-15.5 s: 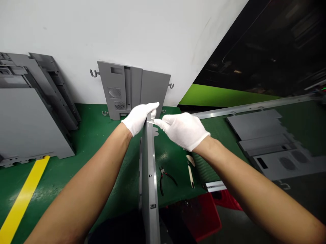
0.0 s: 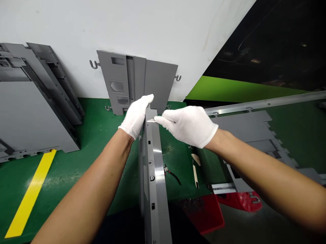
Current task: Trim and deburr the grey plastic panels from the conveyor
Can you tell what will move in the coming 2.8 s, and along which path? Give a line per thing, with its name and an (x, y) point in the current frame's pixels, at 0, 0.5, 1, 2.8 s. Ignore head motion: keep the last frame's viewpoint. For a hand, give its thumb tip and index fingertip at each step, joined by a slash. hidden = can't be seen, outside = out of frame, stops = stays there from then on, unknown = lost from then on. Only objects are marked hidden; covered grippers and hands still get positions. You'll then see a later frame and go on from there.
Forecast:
grey plastic panel: hidden hidden (157, 167) outside
slim utility knife: (154, 121) (183, 138) (173, 151) (76, 164)
right hand: (158, 118)/(171, 126) (173, 134)/(173, 149) (155, 163)/(170, 139) (64, 155)/(79, 154)

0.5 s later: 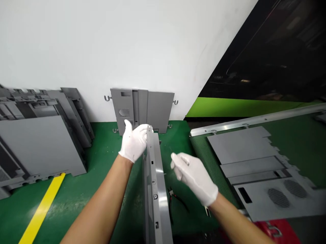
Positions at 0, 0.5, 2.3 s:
grey plastic panel: hidden (161, 189) outside
slim utility knife: (182, 160) (174, 172) (87, 187)
right hand: (173, 156)/(174, 171) (158, 184)/(172, 161) (79, 178)/(90, 177)

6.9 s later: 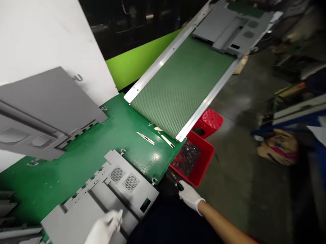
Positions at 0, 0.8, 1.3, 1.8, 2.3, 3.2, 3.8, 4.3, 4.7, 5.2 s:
red and black side cutters: (178, 183) (171, 196) (164, 192) (163, 190) stops
right hand: (181, 193)/(176, 186) (176, 207)/(172, 202) (169, 199)/(167, 197) (167, 194)/(166, 194) (163, 193)/(165, 194) (164, 194)/(165, 195) stops

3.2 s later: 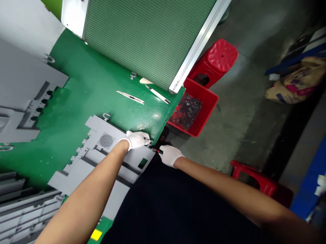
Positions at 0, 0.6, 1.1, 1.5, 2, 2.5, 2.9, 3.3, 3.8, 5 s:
red and black side cutters: (157, 150) (157, 150) (157, 150) (156, 149) (156, 149) (156, 149) (156, 149) (156, 149) (156, 149) (173, 149)
small grey plastic hook: (149, 142) (150, 142) (150, 142) (150, 141) (149, 142) (150, 141) (149, 141) (148, 141) (149, 141) (165, 112)
left hand: (151, 141)/(147, 144) (151, 141)/(148, 143) (151, 142)/(147, 144) (151, 142)/(147, 144) (151, 142)/(147, 144) (150, 142)/(146, 143) (150, 142)/(146, 144) (148, 142)/(144, 144) (149, 141)/(145, 144) (170, 115)/(168, 108)
right hand: (159, 153)/(161, 154) (160, 153)/(162, 152) (160, 153)/(161, 153) (161, 154)/(161, 152) (160, 154)/(161, 152) (160, 153)/(161, 152) (160, 153)/(160, 152) (161, 152)/(161, 152) (159, 151)/(160, 150) (174, 153)/(175, 154)

